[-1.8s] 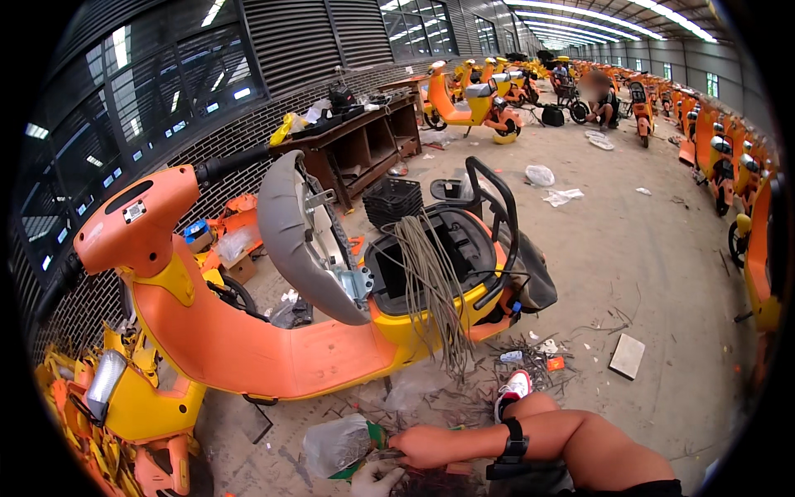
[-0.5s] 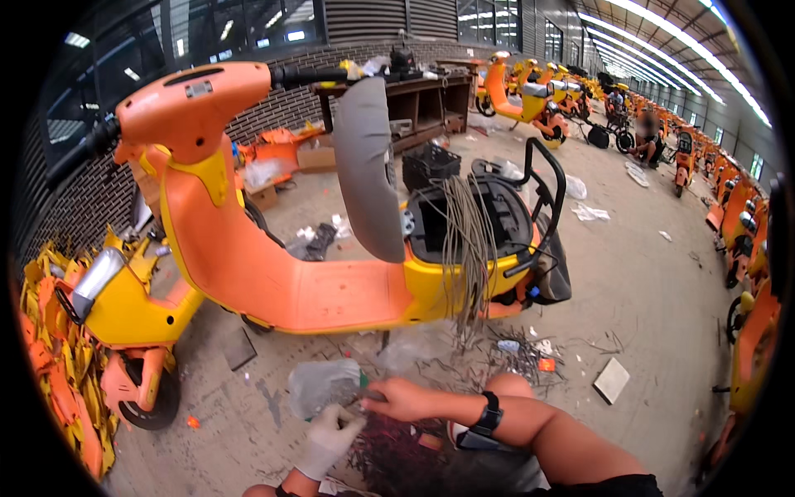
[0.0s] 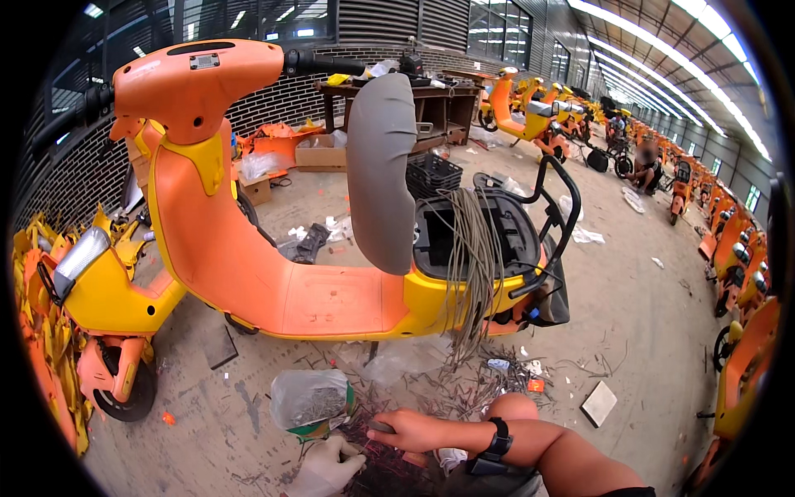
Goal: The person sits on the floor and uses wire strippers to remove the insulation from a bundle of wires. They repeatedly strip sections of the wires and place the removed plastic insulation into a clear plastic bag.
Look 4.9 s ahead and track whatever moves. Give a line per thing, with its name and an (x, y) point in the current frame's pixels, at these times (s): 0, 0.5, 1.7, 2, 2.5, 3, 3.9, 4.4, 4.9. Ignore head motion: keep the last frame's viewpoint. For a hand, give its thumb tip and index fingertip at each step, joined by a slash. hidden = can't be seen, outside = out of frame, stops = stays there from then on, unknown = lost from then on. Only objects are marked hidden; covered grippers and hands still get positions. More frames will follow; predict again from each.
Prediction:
green and yellow handled pliers: (383, 427) (390, 433) (389, 408) (406, 409) (385, 400) (376, 411) (393, 421) (398, 423) (386, 424)
left hand: (360, 460)/(352, 452) (373, 463)/(362, 458) (363, 441)/(357, 434) (360, 432)/(359, 433) (354, 412)/(363, 411) (317, 415)/(328, 417) (359, 411)/(359, 412) (370, 418)/(370, 422) (368, 420)/(369, 430)
right hand: (367, 437)/(376, 430) (378, 442)/(387, 438) (370, 411)/(383, 411) (378, 390)/(384, 404) (372, 380)/(363, 376) (381, 428)/(350, 396) (391, 437)/(376, 409) (398, 439)/(386, 428) (389, 439)/(384, 426)

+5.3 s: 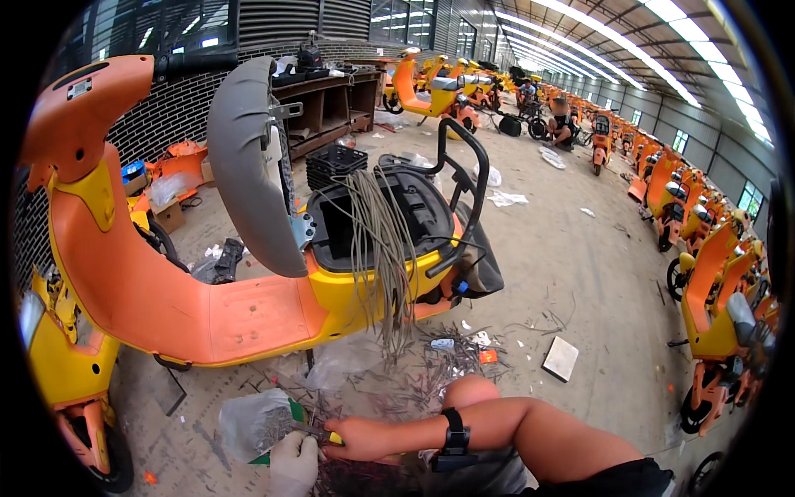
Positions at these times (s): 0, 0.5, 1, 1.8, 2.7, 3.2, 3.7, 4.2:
green and yellow handled pliers: (333, 437) (324, 437) (331, 441) (347, 446) (355, 442) stops
left hand: (310, 448)/(310, 445) (308, 443)/(310, 452) (313, 446)/(319, 460) (326, 464)/(330, 459) (313, 436)/(306, 431) (269, 418)/(263, 419) (229, 414)/(222, 413) (227, 414)/(221, 415)
right hand: (325, 452)/(332, 436) (318, 451)/(325, 437) (328, 456)/(335, 445) (343, 462)/(351, 454) (360, 446)/(356, 433) (368, 452)/(354, 441) (367, 442)/(358, 436) (369, 445)/(359, 439)

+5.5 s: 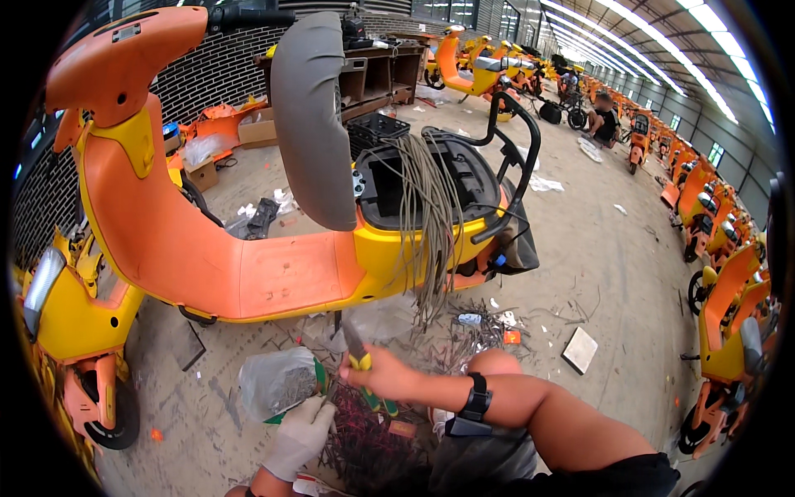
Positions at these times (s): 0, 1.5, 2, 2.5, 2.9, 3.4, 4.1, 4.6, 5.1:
green and yellow handled pliers: (363, 364) (351, 397) (354, 399) (367, 393) (363, 390) (320, 400) (330, 392) (339, 395) (348, 396)
short thin wire piece: (327, 393) (322, 395) (331, 394) (341, 393) (312, 390) (271, 384) hidden hidden hidden
left hand: (330, 411)/(328, 415) (338, 418)/(327, 417) (333, 405)/(330, 401) (342, 406)/(340, 401) (337, 399)/(327, 401) (291, 394)/(288, 400) (300, 399)/(297, 396) (312, 406)/(306, 404) (316, 404)/(313, 404)
right hand: (341, 375)/(344, 369) (344, 409)/(337, 388) (348, 410)/(342, 389) (355, 410)/(353, 392) (351, 404)/(353, 386) (324, 424)/(309, 394) (330, 414)/(338, 412) (340, 414)/(344, 413) (350, 413)/(352, 413)

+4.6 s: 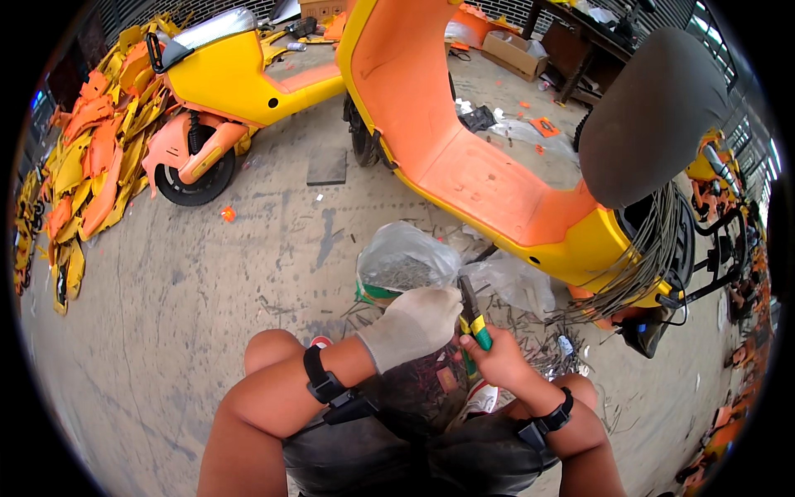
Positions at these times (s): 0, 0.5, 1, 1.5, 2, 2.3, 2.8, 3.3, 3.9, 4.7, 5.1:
green and yellow handled pliers: (475, 323) (478, 329) (478, 319) (479, 327) (478, 326) (481, 326) (481, 325) (502, 337) (532, 328) (538, 327) (542, 331)
short thin wire piece: hidden hidden (467, 284) hidden hidden hidden (471, 293) (493, 286) (509, 318) (514, 313) (521, 320)
left hand: (457, 315)/(452, 309) (460, 317)/(455, 313) (465, 301)/(459, 301) (467, 312)/(459, 310) (469, 310)/(459, 308) (470, 310)/(462, 307) (468, 304)/(461, 307) (477, 307)/(478, 304) (499, 331)/(501, 335) (500, 316)/(506, 330) (508, 337)/(504, 355)
right hand: (461, 339)/(460, 340) (467, 345)/(465, 344) (464, 341)/(468, 327) (463, 347)/(467, 331) (465, 344)/(468, 334) (466, 340)/(470, 335) (465, 347)/(463, 330) (489, 334)/(488, 327) (521, 310)/(513, 313) (520, 316)/(523, 291) (517, 330)/(517, 302)

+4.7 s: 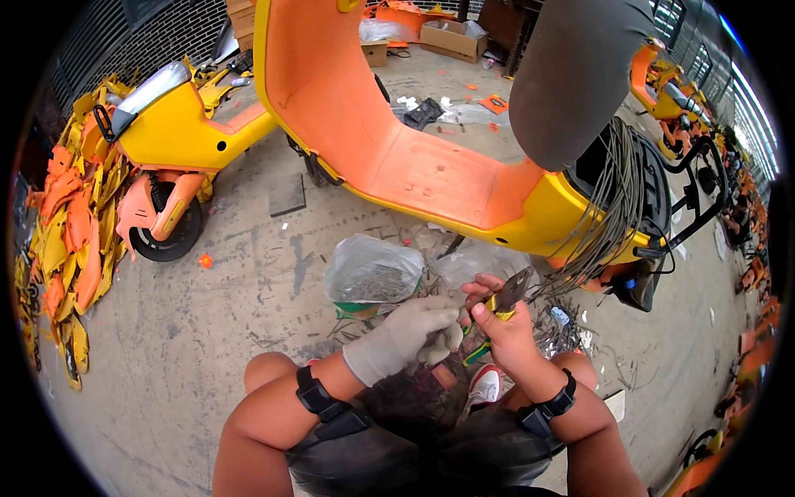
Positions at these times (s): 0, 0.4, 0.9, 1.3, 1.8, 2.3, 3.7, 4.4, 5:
green and yellow handled pliers: (499, 313) (505, 316) (496, 308) (486, 302) (495, 306) (508, 305) (484, 306) (505, 294) (477, 322)
short thin wire piece: (470, 304) (478, 310) (465, 315) (460, 305) (471, 302) (480, 309) (461, 315) (450, 315) (440, 316)
left hand: (453, 310)/(464, 323) (466, 329)/(468, 348) (463, 324)/(453, 334) (456, 315)/(446, 319) (467, 318)/(460, 311) (477, 315)/(481, 330) (457, 332)/(449, 334) (418, 337)/(420, 346) (429, 317)/(434, 315)
right hand: (476, 306)/(477, 279) (476, 320)/(472, 292) (464, 308)/(475, 303) (459, 297)/(473, 296) (471, 298)/(479, 291) (482, 306)/(479, 292) (461, 302)/(463, 296) (479, 290)/(487, 287) (454, 328)/(458, 318)

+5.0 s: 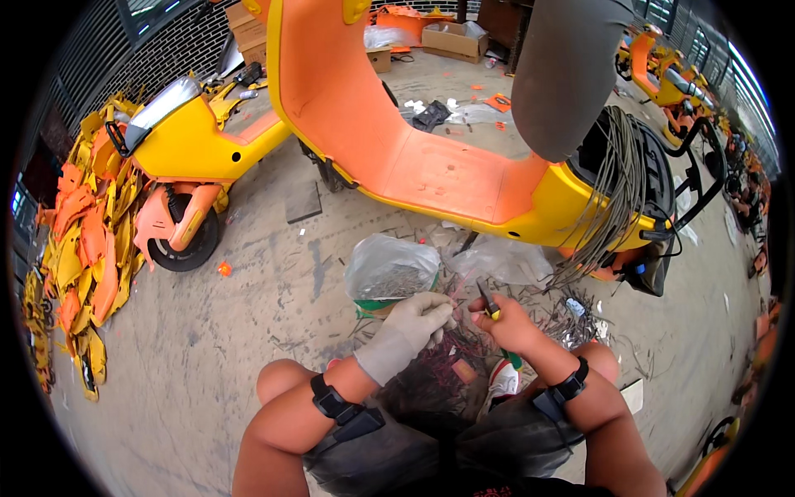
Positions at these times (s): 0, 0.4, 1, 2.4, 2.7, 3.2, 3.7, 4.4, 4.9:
green and yellow handled pliers: (493, 312) (500, 304) (502, 305) (505, 308) (505, 305) (488, 327) (486, 326) (487, 324) (491, 330)
short thin wire piece: (457, 306) (470, 301) (478, 303) (480, 311) (479, 310) (463, 302) (471, 316) (472, 314) (475, 326)
left hand: (447, 307)/(451, 306) (463, 310)/(471, 314) (471, 311)/(480, 313) (479, 317)/(478, 331) (473, 311)/(473, 319) (455, 300)/(459, 304) (467, 312)/(466, 313) (474, 320)/(470, 324) (471, 325)/(471, 335)
right hand: (471, 318)/(475, 309) (478, 301)/(475, 296) (484, 293)/(481, 296) (481, 307)/(480, 299) (479, 308)/(481, 296) (469, 337)/(462, 319) (463, 336)/(464, 317) (471, 331)/(470, 314) (470, 342)/(469, 331)

